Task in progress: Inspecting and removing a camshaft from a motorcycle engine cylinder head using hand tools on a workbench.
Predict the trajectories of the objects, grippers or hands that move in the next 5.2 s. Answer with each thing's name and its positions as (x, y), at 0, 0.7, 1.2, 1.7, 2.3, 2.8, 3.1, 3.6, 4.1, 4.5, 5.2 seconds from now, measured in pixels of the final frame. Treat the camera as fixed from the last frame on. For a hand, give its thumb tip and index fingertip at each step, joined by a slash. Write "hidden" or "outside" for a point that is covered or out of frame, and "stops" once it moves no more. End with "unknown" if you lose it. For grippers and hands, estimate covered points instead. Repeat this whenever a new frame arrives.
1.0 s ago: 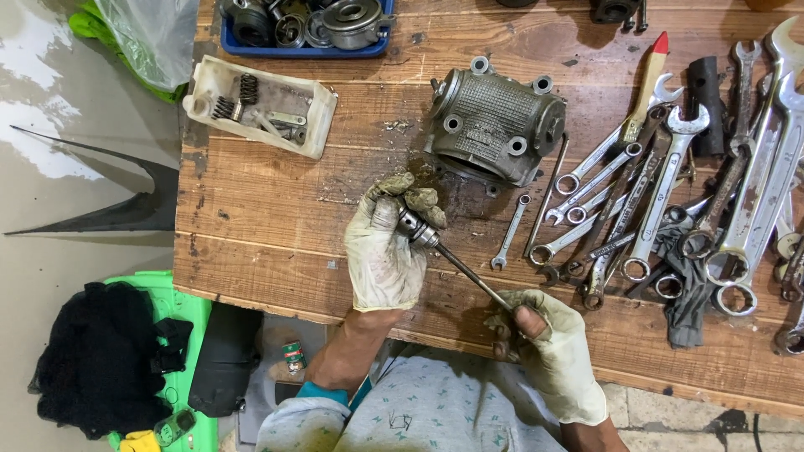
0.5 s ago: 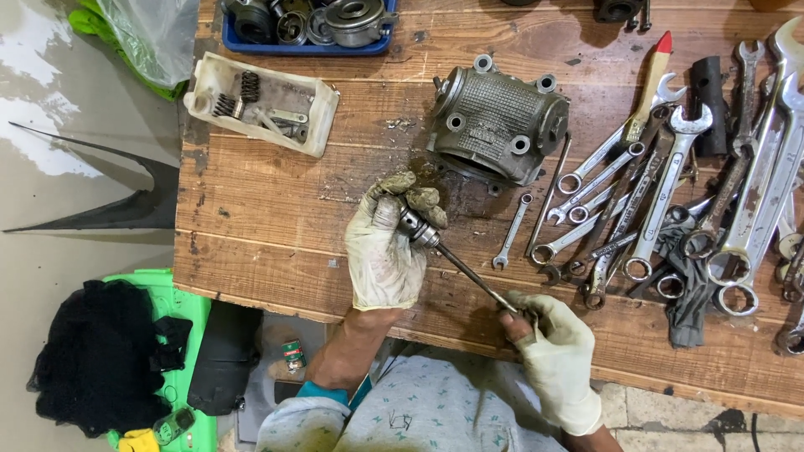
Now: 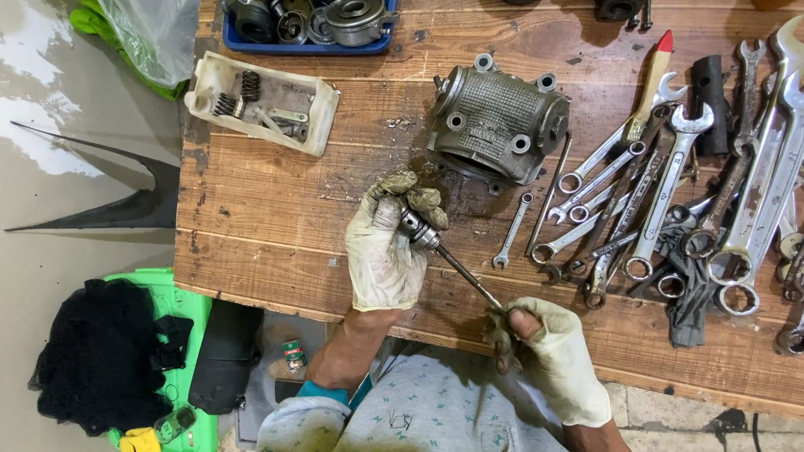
short steel camshaft: (418, 229) (417, 228) (417, 228) (418, 175) (564, 18) (567, 5) outside (565, 15) (554, 4) stops
long thin threaded stud: (475, 280) (477, 281) (476, 282) (497, 282) (496, 283) (506, 287) (506, 288) (505, 291) (498, 281) (492, 281) (503, 274)
left hand: (391, 201)/(404, 183) (389, 201)/(403, 183) (389, 202)/(404, 184) (394, 127)/(421, 116) (563, 47)/(578, 35) (572, 24)/(565, 9) (570, 22)/outside (575, 6)/(569, 12) (549, 78)/(572, 26) (492, 129)/(531, 56) (481, 161)/(470, 78)
right hand: (507, 314)/(506, 328) (504, 322)/(510, 313) (505, 321)/(506, 323) (525, 317)/(525, 306) (524, 317)/(521, 303) (527, 318)/(525, 304) (527, 316)/(524, 307) (527, 316)/(523, 313) (525, 313)/(522, 303) (527, 311)/(527, 301) (541, 309)/(540, 299)

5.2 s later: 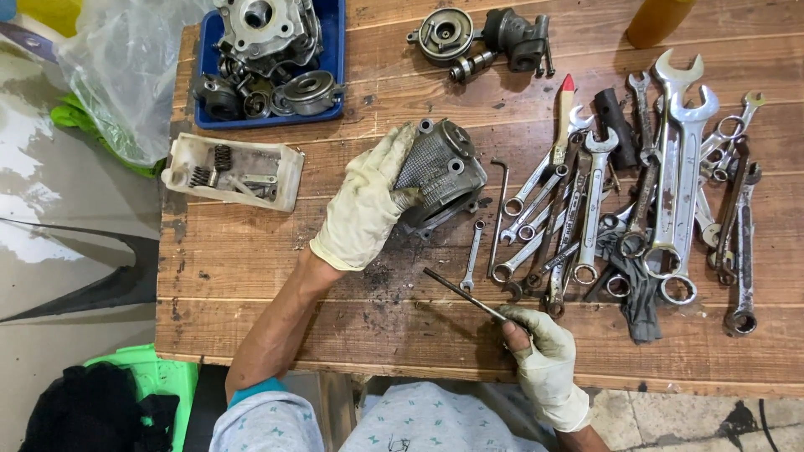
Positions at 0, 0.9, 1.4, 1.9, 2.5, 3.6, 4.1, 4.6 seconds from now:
long thin threaded stud: (467, 296) (481, 289) (481, 289) (562, 248) (531, 132) (536, 140) stops
gray cylinder head with textured cover: (435, 176) (432, 170) (417, 158) (409, 181) (405, 193) (408, 191) (409, 192) (426, 185)
left hand: (429, 198)/(407, 132) (418, 200)/(411, 136) (391, 169)/(405, 101) (377, 210)/(404, 147) (371, 234)/(406, 171) (384, 234)/(406, 164) (380, 241)/(401, 163) (411, 201)/(406, 133)
right hand: (509, 325)/(507, 316) (517, 322)/(516, 310) (520, 322)/(520, 313) (589, 297)/(598, 286) (541, 180)/(547, 176) (478, 324)/(453, 310) (450, 347)/(405, 321) (619, 266)/(632, 235)

